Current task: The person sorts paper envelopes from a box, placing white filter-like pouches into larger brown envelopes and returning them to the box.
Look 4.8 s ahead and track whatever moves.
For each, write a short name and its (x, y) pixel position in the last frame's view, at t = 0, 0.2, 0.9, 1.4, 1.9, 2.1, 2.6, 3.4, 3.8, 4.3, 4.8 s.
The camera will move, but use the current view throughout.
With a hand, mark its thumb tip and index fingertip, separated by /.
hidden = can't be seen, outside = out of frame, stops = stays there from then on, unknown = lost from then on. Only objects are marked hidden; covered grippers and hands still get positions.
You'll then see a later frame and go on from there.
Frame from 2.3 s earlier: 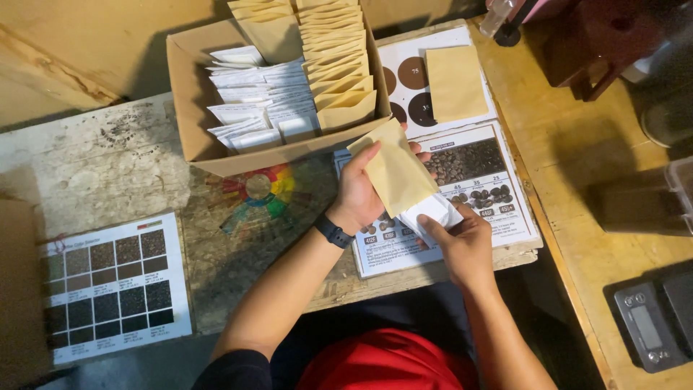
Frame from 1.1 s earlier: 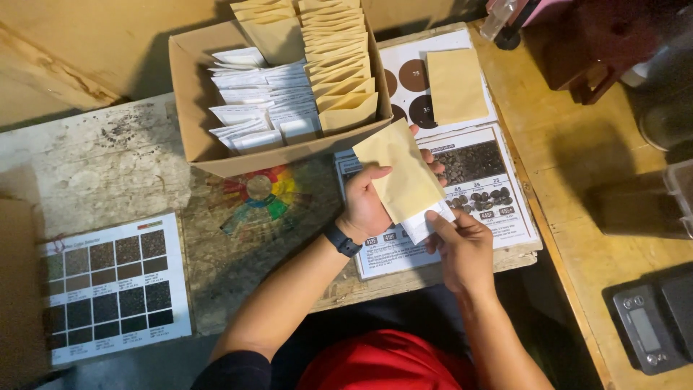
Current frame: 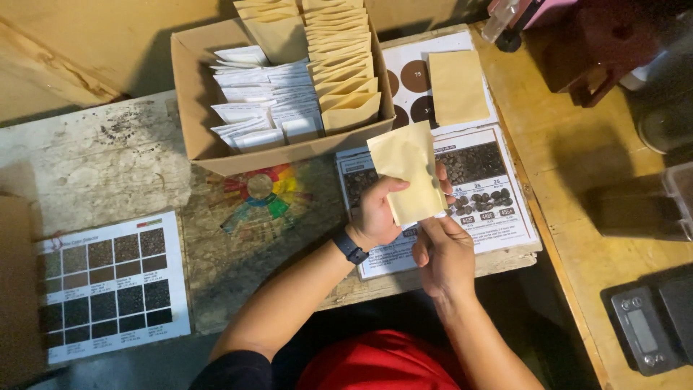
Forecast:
brown paper envelope: (408, 173) (411, 175) (410, 182) (412, 183) (408, 181) (407, 181) (421, 194) (424, 197) (426, 196) (431, 183) (447, 187)
left hand: (409, 186)/(438, 154) (411, 188)/(443, 152) (409, 194)/(440, 139) (415, 202)/(450, 147) (397, 171)/(431, 129) (402, 175)/(438, 136) (418, 196)/(457, 152) (425, 202)/(460, 159) (425, 203)/(459, 161) (437, 197)/(439, 163) (443, 219)/(441, 188)
right hand: (424, 218)/(421, 211) (426, 212)/(424, 198) (425, 219)/(423, 204) (426, 218)/(419, 206) (439, 237)/(423, 205) (437, 239)/(419, 200) (431, 226)/(420, 215) (431, 229)/(426, 225) (432, 231)/(428, 226) (462, 218)/(462, 212) (471, 198)/(472, 200)

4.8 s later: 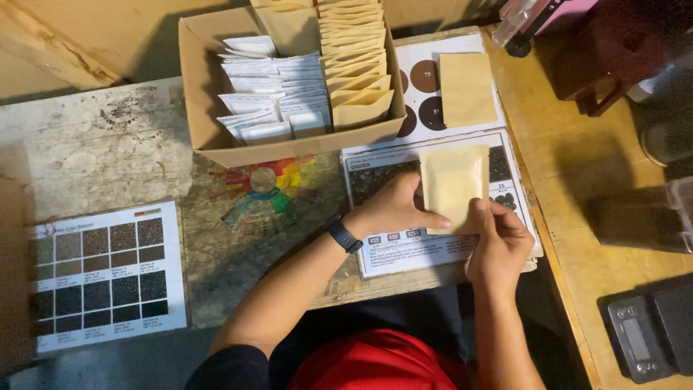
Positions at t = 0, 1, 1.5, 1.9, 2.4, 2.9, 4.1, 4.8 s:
brown paper envelope: (455, 188) (473, 181) (461, 121) (319, 29) (272, 8) outside (288, 22) (290, 27)
left hand: (451, 221)/(449, 189) (441, 187)/(441, 177) (362, 131)/(367, 133) (252, 43)/(254, 48) (267, 45)/(255, 38) (257, 12)/(246, 26) (254, 46)/(252, 56) (249, 43)/(254, 55)
right hand: (478, 201)/(478, 203) (505, 198)/(508, 192) (494, 127)/(500, 118) (356, 18)/(348, 2) outside (263, 3)/outside (307, 18)/outside (300, 25)/(302, 9)

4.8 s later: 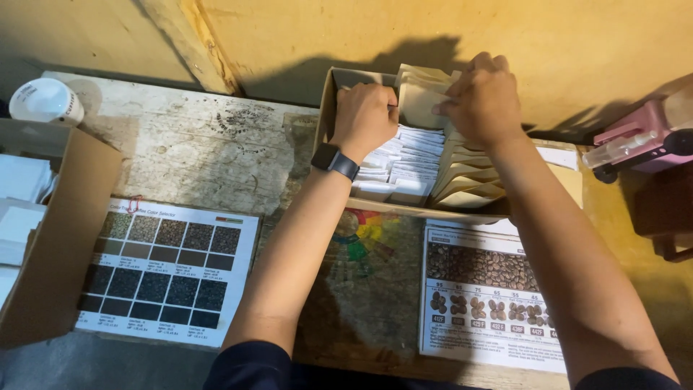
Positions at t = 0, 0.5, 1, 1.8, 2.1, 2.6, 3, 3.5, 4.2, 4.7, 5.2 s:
white filter pouch: hidden hidden hidden (386, 85) (393, 78) (472, 118) (555, 264) (536, 271) (543, 271) (523, 271) (523, 275)
left hand: (389, 110)/(390, 121) (383, 108)/(392, 117) (384, 114)/(383, 117) (374, 85)/(377, 78) (377, 72)/(383, 65) (452, 101)/(464, 97) (554, 233)/(567, 239) (539, 282)/(538, 257) (542, 288)/(532, 259) (531, 274)/(529, 262) (534, 273)/(522, 262)
right hand: (435, 107)/(442, 95) (432, 112)/(441, 100) (418, 133)/(421, 137) (527, 365)/(473, 312) unknown

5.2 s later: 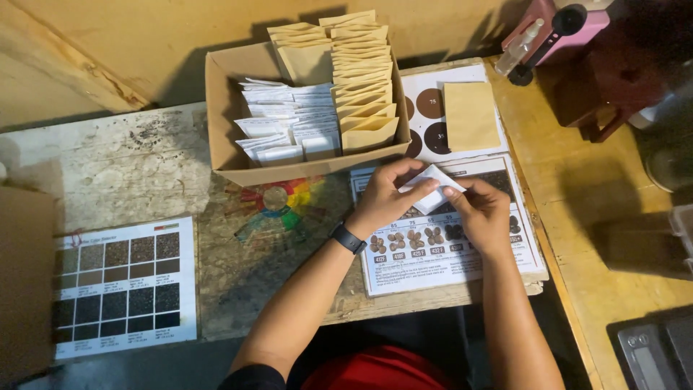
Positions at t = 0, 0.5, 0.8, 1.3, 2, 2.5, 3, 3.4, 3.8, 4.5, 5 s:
white filter pouch: (432, 188) (431, 188) (432, 184) (436, 183) (441, 175) (445, 176) (443, 185) (436, 187) (430, 186) (425, 183) (439, 182)
left hand: (436, 183)/(428, 177) (427, 173)/(424, 172) (424, 169)/(423, 165) (421, 168)/(422, 163) (441, 188)/(437, 183) (437, 182)/(431, 172) (439, 188)/(431, 186) (439, 185)/(440, 173) (435, 186)/(434, 171) (430, 179)/(426, 168) (436, 186)/(429, 174)
right hand: (443, 188)/(444, 186) (431, 190)/(434, 194) (431, 193)/(435, 198) (442, 187)/(442, 185) (448, 179)/(449, 172) (460, 180)/(460, 180) (449, 186)/(450, 180) (451, 184)/(452, 179) (449, 185)/(451, 181) (436, 189)/(445, 178) (438, 186)/(445, 181)

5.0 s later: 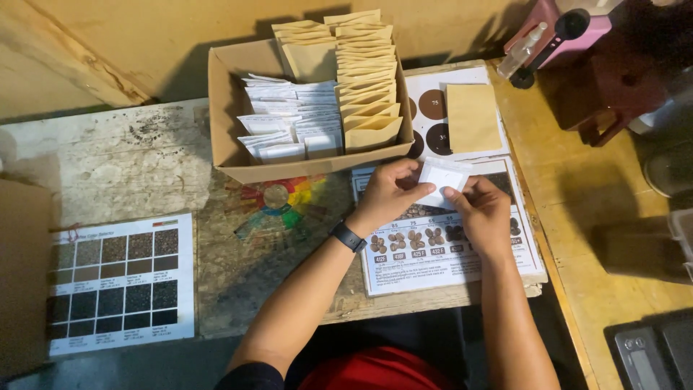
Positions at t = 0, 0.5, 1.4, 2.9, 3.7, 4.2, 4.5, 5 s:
white filter pouch: (442, 183) (441, 184) (436, 191) (481, 212) (480, 217) (474, 219) (473, 220) (472, 224)
brown paper envelope: (473, 118) (473, 118) (473, 118) (483, 115) (501, 137) (401, 215) (401, 222) (393, 208)
left hand: (439, 187)/(432, 175) (437, 189)/(435, 173) (434, 171)/(436, 171) (475, 140)/(474, 146) (478, 163)/(471, 170) (400, 248)/(402, 253) (413, 245)/(412, 247) (415, 234)/(410, 239)
right hand: (440, 187)/(447, 182) (461, 183)/(470, 168) (459, 183)/(454, 183) (478, 214)/(491, 197) (478, 218)/(490, 200) (471, 221)/(490, 197) (470, 220)/(491, 196) (476, 219)/(490, 203)

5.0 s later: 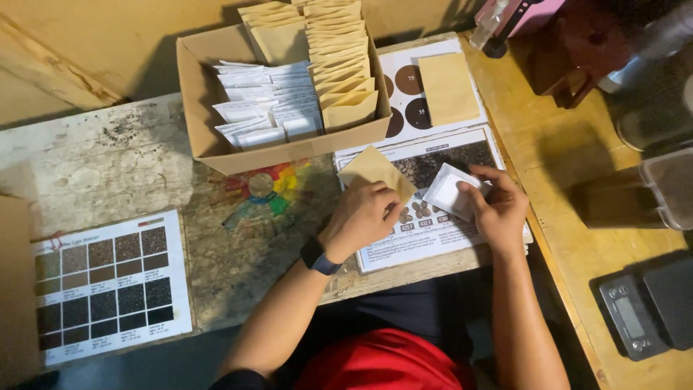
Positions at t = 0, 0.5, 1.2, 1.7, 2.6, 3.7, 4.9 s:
white filter pouch: (455, 192) (434, 227) (425, 223) stops
right hand: (458, 186)/(470, 169) (431, 219)/(426, 213) (419, 223)/(425, 207) (412, 233)/(408, 216) (408, 225)/(408, 216) stops

